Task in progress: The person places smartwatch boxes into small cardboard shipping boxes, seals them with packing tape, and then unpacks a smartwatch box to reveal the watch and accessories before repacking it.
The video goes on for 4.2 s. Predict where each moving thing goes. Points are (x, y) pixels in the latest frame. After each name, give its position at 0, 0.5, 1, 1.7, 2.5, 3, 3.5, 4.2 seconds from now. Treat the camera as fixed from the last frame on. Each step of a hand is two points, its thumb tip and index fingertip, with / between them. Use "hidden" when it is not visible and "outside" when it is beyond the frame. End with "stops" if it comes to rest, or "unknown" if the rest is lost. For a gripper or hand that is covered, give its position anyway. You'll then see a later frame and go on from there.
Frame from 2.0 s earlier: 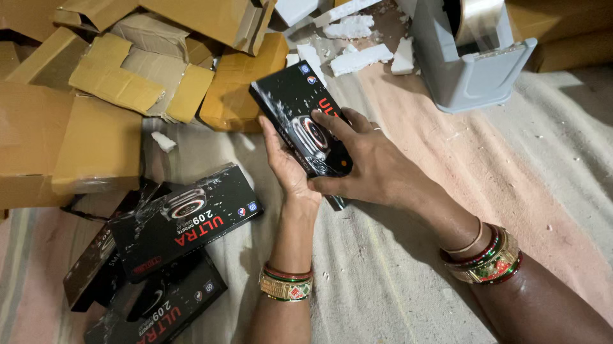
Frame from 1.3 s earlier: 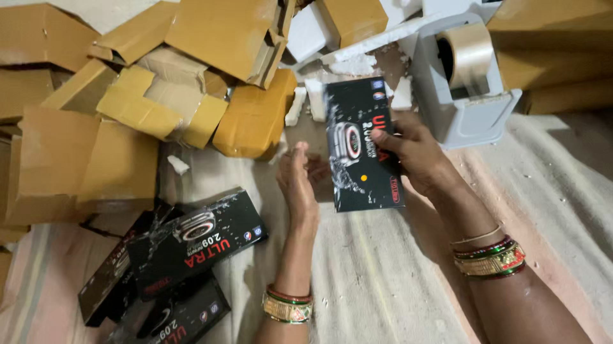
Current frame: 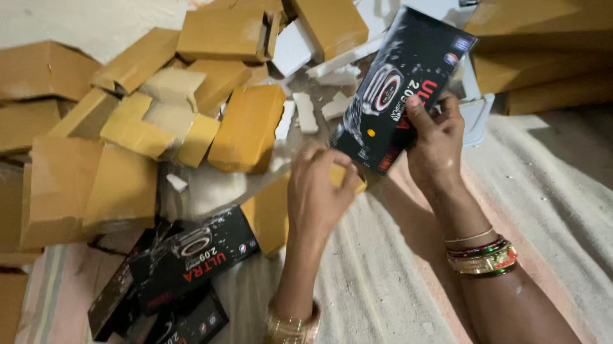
black smartwatch box: (402, 91) (400, 84) (392, 102) (387, 117) (341, 124) (315, 121) (323, 129) (337, 118)
small brown cardboard shipping box: (283, 205) (293, 196) (308, 199) (312, 193) (303, 151) (296, 159) (295, 169) (310, 164)
left hand: (348, 172)/(341, 167) (360, 183)/(330, 148) (374, 187)/(328, 149) (371, 198)/(324, 135) (358, 171)/(304, 85) (354, 159)/(267, 94) (314, 141)/(278, 103) (318, 191)/(312, 149)
right hand: (413, 97)/(419, 87) (397, 104)/(419, 81) (386, 118)/(412, 98) (384, 135)/(459, 71) (379, 115)/(361, 102) (372, 134)/(381, 92) (371, 148)/(351, 128) (363, 137)/(360, 121)

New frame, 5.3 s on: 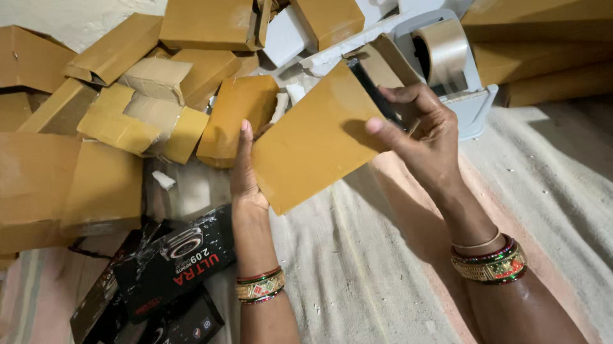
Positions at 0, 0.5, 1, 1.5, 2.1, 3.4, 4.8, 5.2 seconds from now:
black smartwatch box: (375, 94) (366, 107) (379, 112) (374, 108) (363, 92) (339, 142) hidden hidden
small brown cardboard shipping box: (321, 139) (315, 147) (316, 150) (311, 146) (330, 132) (341, 170) (344, 164) (340, 165)
left hand: (243, 127)/(269, 130) (234, 134)/(249, 142) (231, 132)/(247, 137) (221, 130)/(246, 136) (261, 132)/(276, 135) (293, 142)/(291, 118) (333, 150)/(291, 138) (334, 145)/(290, 132)
right hand: (373, 121)/(386, 103) (382, 121)/(383, 119) (392, 116)/(397, 118) (389, 115)/(387, 113) (370, 133)/(381, 90) (380, 131)/(397, 98) (470, 81)/(495, 76) (445, 89)/(469, 92)

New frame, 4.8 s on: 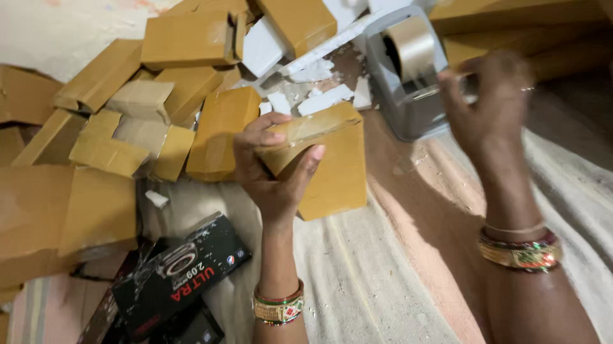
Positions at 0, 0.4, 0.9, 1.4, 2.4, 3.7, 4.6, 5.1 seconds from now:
small brown cardboard shipping box: (328, 164) (324, 165) (319, 164) (320, 166) (318, 167) (329, 192) (317, 168) (308, 169)
strip of clear packing tape: hidden hidden (436, 94) (444, 93) (441, 100) (313, 145) hidden hidden
left hand: (316, 151)/(275, 143) (317, 146)/(273, 137) (311, 143)/(272, 138) (309, 145)/(271, 134) (309, 147)/(273, 132) (299, 129)/(297, 140) (276, 152)/(272, 150) (271, 142)/(282, 148)
right hand: (444, 77)/(467, 71) (423, 86)/(447, 88) (466, 82)/(460, 79) (467, 99)/(463, 109) (456, 97)/(458, 97) (336, 161)/(320, 145) (367, 151)/(363, 136) (310, 180)/(326, 142)

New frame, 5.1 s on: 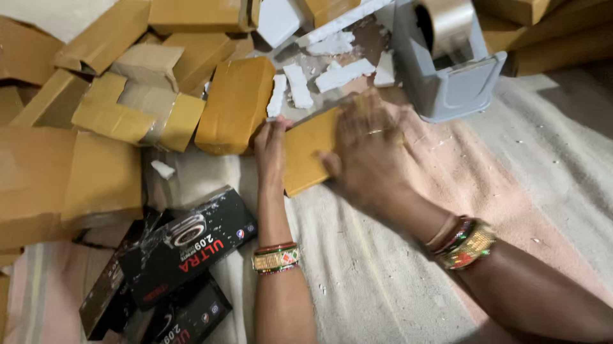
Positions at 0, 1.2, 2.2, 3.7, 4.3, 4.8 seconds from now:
small brown cardboard shipping box: (318, 148) (324, 151) (329, 153) (505, 18) outside (604, 59)
left hand: (280, 118)/(290, 126) (290, 110)/(288, 114) (280, 111)/(268, 118) (348, 101)/(334, 67) (355, 110)/(346, 88) (317, 110)/(304, 94)
right hand: (321, 160)/(340, 119) (333, 134)/(351, 97) (349, 115)/(367, 95) (455, 75)/outside (540, 43)/outside (548, 44)/(600, 12)

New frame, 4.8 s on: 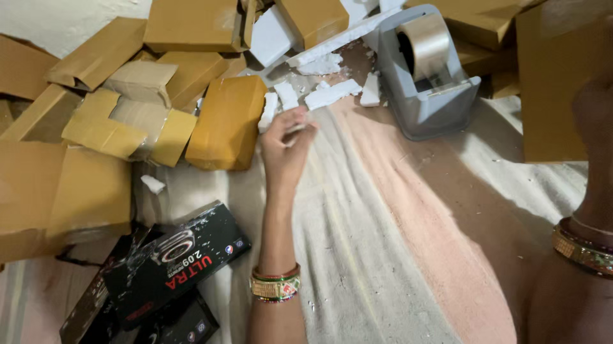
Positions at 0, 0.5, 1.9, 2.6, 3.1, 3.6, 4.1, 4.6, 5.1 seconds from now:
small brown cardboard shipping box: (565, 84) (524, 86) hidden (527, 113) stops
black smartwatch box with lift-off lid: (178, 264) (178, 264) (327, 158) (332, 168) (332, 162) (336, 160) (329, 167) stops
left hand: (312, 125)/(300, 109) (224, 126)/(213, 118) (301, 116)/(277, 116) (309, 163)/(320, 149) (317, 164)/(320, 140) (321, 166)/(318, 137) (312, 158)/(322, 143) (309, 157)/(315, 144) (313, 160)/(317, 141)
right hand: (519, 70)/(562, 44) (508, 76)/(530, 65) (336, 206)/(344, 126) (340, 178)/(334, 146) (340, 172)/(329, 143) (341, 170)/(330, 140) (338, 172)/(325, 146) (336, 171)/(323, 141) (342, 175)/(329, 145)

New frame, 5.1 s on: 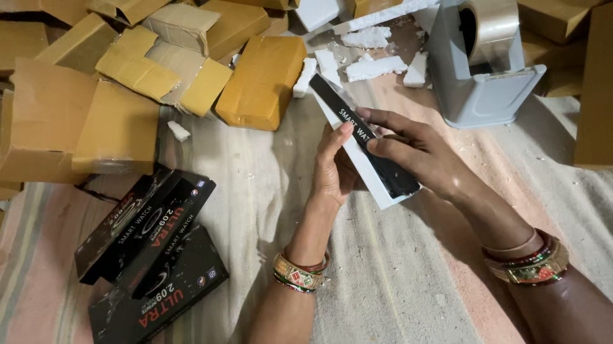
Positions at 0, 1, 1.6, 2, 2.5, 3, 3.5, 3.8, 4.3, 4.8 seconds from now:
black smartwatch box with lift-off lid: (366, 136) (370, 145) (358, 160) (357, 150) (333, 112) (313, 112) (345, 113) (341, 101) (323, 101) (320, 102)
small white paper manual: hidden hidden hidden hidden (354, 146) (354, 146) (354, 146) (354, 146) (376, 126) (396, 109)
left hand: (345, 126)/(350, 109) (337, 135)/(309, 119) (398, 223)/(397, 127) (398, 197)/(390, 115) (356, 142)/(334, 77) (329, 131)/(310, 65) (356, 149)/(338, 77) (327, 129)/(327, 80) (313, 134)/(305, 89) (313, 131)/(304, 87)
right hand: (375, 145)/(363, 113) (425, 195)/(374, 140) (417, 175)/(405, 102) (414, 198)/(407, 100) (408, 198)/(398, 112) (394, 187)/(388, 104) (390, 185)/(352, 105) (384, 159)/(362, 122) (361, 158)/(357, 137) (407, 116)/(409, 102)

